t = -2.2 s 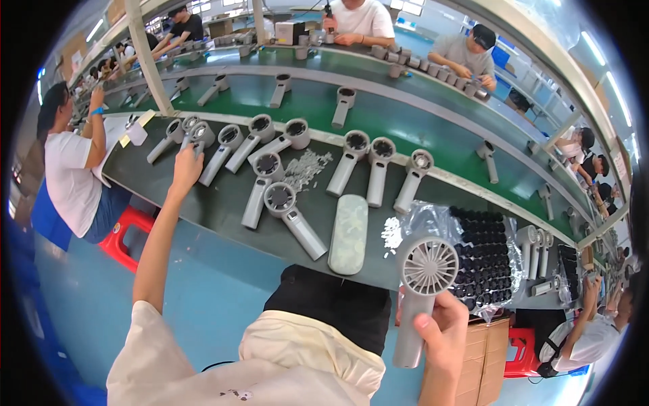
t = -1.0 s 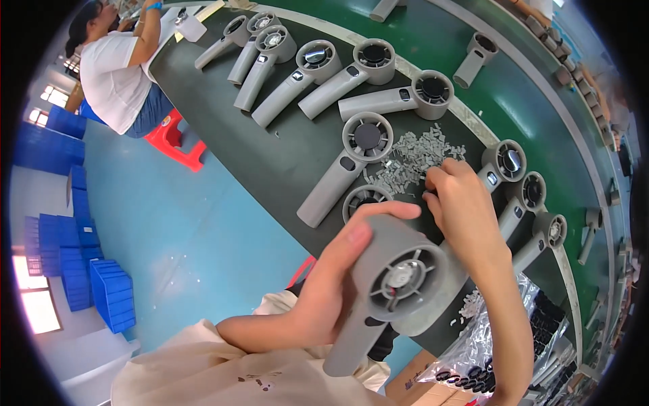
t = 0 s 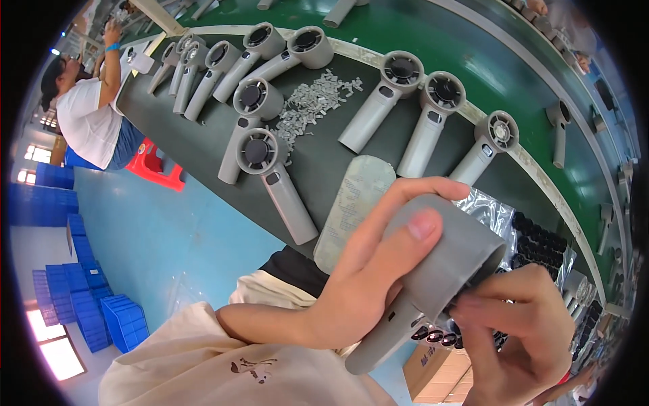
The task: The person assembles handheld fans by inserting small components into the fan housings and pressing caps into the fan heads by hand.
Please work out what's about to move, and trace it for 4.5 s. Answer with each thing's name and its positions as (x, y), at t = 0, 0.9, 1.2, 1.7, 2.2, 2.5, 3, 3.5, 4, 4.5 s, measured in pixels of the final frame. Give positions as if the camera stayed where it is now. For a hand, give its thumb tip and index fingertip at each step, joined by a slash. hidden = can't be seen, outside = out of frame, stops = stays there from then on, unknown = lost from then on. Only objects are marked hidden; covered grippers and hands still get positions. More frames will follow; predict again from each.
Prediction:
gray handheld fan: (426, 279) (439, 284) (434, 286) (434, 284) (416, 250) (414, 232) (422, 243) (424, 239) (425, 247) (440, 247)
round black cap: hidden hidden (510, 271) (521, 303) (477, 295) (478, 292) (471, 297) (464, 293) (455, 289) (445, 284)
left hand: (427, 210)/(453, 184) (446, 227)/(460, 222) (445, 236)/(457, 235) (447, 233)/(459, 234) (413, 196)/(436, 196) (408, 206)/(425, 181) (420, 222)/(432, 191) (428, 224)/(433, 191) (416, 197)/(439, 195) (443, 294)/(458, 216)
right hand: (469, 314)/(479, 302) (517, 290)/(526, 285) (495, 284)/(508, 270) (500, 305)/(525, 301) (446, 325)/(507, 281) (425, 309)/(494, 279) (421, 306)/(481, 280) (429, 298)/(470, 264) (427, 293)/(478, 237) (459, 300)/(485, 232)

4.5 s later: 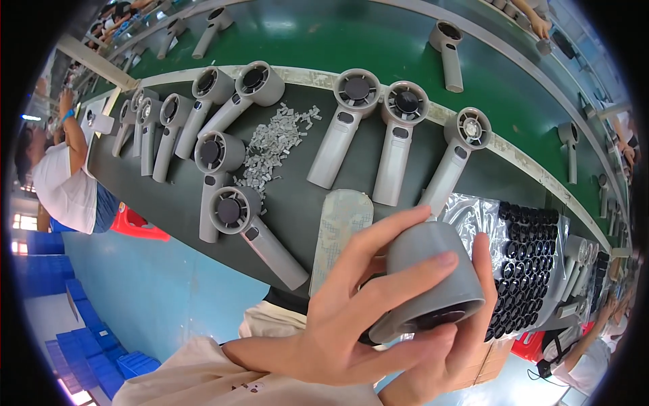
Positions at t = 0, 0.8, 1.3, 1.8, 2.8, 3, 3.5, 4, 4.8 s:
gray handheld fan: (428, 284) (411, 269) (396, 269) (428, 283) (390, 266) (400, 284) (400, 292) (397, 273) (422, 298)
round black cap: (438, 319) (405, 304) (385, 289) (461, 329) (421, 326) (417, 337) (406, 326) (393, 314) (415, 285)
left hand: (434, 338)/(442, 254) (404, 325)/(400, 248) (401, 329)/(379, 235) outside/(380, 360) (383, 319)/(363, 203) (314, 405)/(356, 373) (396, 370)/(405, 286) (381, 329)/(383, 227) (411, 249)/(416, 225)
right hand: (452, 334)/(474, 246) (408, 322)/(462, 247) (376, 305)/(436, 239) (457, 337)/(523, 261) (367, 325)/(489, 272) (425, 357)/(507, 265) (408, 359)/(456, 272) (374, 328)/(454, 232) (450, 278)/(433, 238)

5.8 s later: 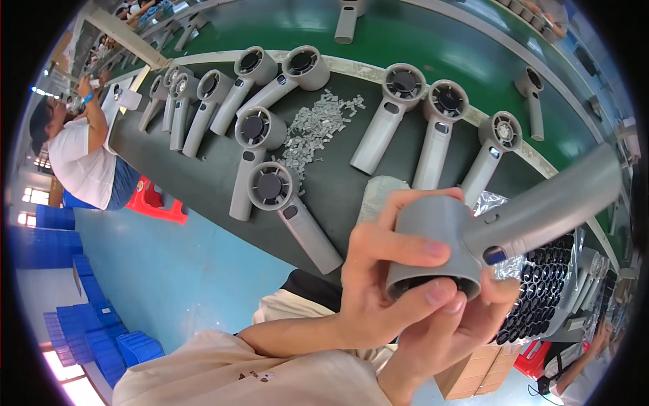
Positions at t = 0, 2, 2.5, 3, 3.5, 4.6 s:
gray handheld fan: (472, 239) (543, 105) stops
gray handheld fan: hidden (576, 147) (292, 215) (272, 198) (293, 198) (359, 225)
small gray plastic piece: hidden hidden hidden (329, 133) (351, 184) hidden
left hand: (445, 291)/(431, 238) (357, 209)/(362, 156) (227, 192)/(288, 166) (235, 177)/(280, 162) (247, 168)/(309, 157) (327, 174)/(364, 191)
right hand: (462, 288)/(482, 267) (565, 190)/(579, 171) (352, 133)/(342, 120) (342, 130)/(333, 121) (360, 200)/(353, 168) (396, 238)/(383, 215)

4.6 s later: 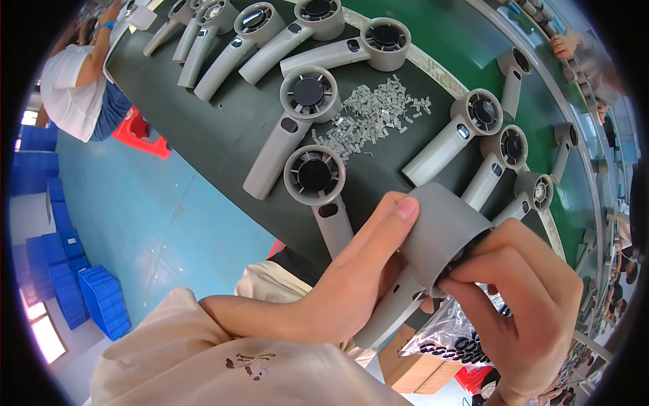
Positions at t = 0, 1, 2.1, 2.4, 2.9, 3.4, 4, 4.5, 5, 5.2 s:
gray handheld fan: (426, 259) (431, 278) (499, 306) (506, 301) (491, 278) (497, 295) (492, 296) (489, 297) (499, 318) (507, 324)
round black cap: hidden (523, 300) (525, 333) (528, 329) (524, 317) (521, 329) hidden hidden (509, 330) (499, 337)
left hand: (411, 192)/(434, 219) (406, 206)/(456, 247) (519, 271)/(496, 234) (517, 290)/(494, 227) (499, 265)/(481, 211) (509, 285)/(486, 221) (505, 294)/(478, 216) (483, 298)/(493, 225) (504, 265)/(504, 243) (504, 322)/(517, 262)
right hand: (460, 285)/(468, 269) (516, 300)/(523, 292) (495, 357)/(540, 322) (483, 346)/(538, 320) (479, 336)/(537, 303) (473, 348)/(529, 306) (481, 339)/(524, 290) (476, 337)/(516, 308) (513, 348)/(536, 285) (517, 357)/(525, 292)

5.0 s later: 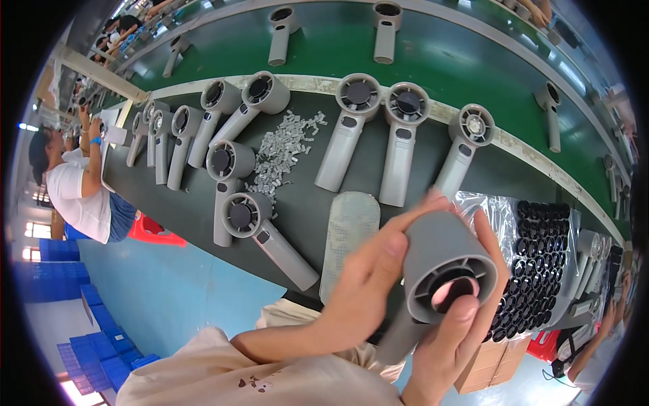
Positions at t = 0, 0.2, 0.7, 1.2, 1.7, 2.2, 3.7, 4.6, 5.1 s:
gray handheld fan: (438, 282) (447, 286) (442, 289) (434, 282) (456, 272) (436, 280) (493, 266) (445, 240) (419, 262)
round black cap: (454, 292) (453, 304) (438, 322) (456, 317) (471, 312) hidden hidden (463, 317) (465, 318)
left hand: (394, 221)/(430, 199) (402, 284)/(433, 211) (435, 334)/(460, 270) (427, 338)/(444, 282) (362, 405)/(389, 363) (461, 362)/(420, 209) (463, 325)/(481, 263) (437, 326)/(444, 211) (438, 357)/(456, 241)
right hand: (450, 315)/(491, 224) (475, 324)/(486, 239) (464, 341)/(473, 253) (438, 336)/(475, 257) (457, 321)/(518, 273) (470, 344)/(509, 276) (489, 316)/(480, 255) (478, 330)/(522, 255) (452, 343)/(502, 275)

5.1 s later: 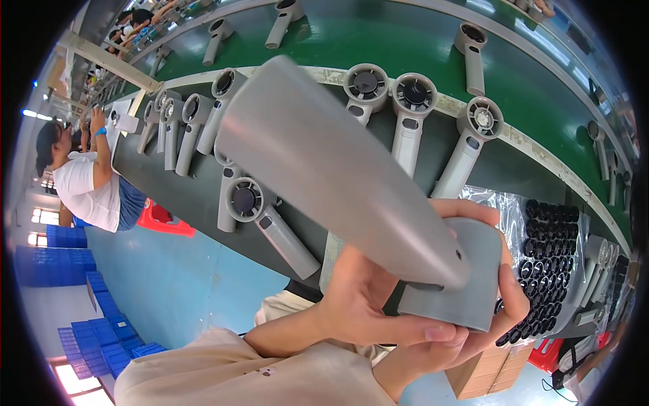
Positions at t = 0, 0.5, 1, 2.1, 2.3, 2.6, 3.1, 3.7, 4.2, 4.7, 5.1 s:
gray handheld fan: (421, 249) (412, 265) (451, 264) (475, 279) (454, 305) (421, 287) (356, 289) (411, 287) (427, 386) outside (378, 369)
round black cap: (468, 311) (470, 312) (472, 313) (479, 281) (461, 306) (433, 260) (345, 288) (397, 289) (488, 390) (440, 379) (392, 362)
left hand: (437, 353)/(459, 225) (458, 329)/(434, 243) (412, 341)/(413, 244) (455, 286)/(478, 227) (444, 317)/(465, 251) outside/(88, 369) unknown
right hand: (453, 338)/(508, 269) (455, 311)/(495, 251) (476, 329)/(514, 250) (521, 335)/(490, 201) (498, 352)/(486, 226) (486, 291)/(469, 213) (419, 316)/(368, 194) (472, 364)/(452, 187) (508, 372)/(416, 267) (481, 405)/outside (506, 372)/(412, 264)

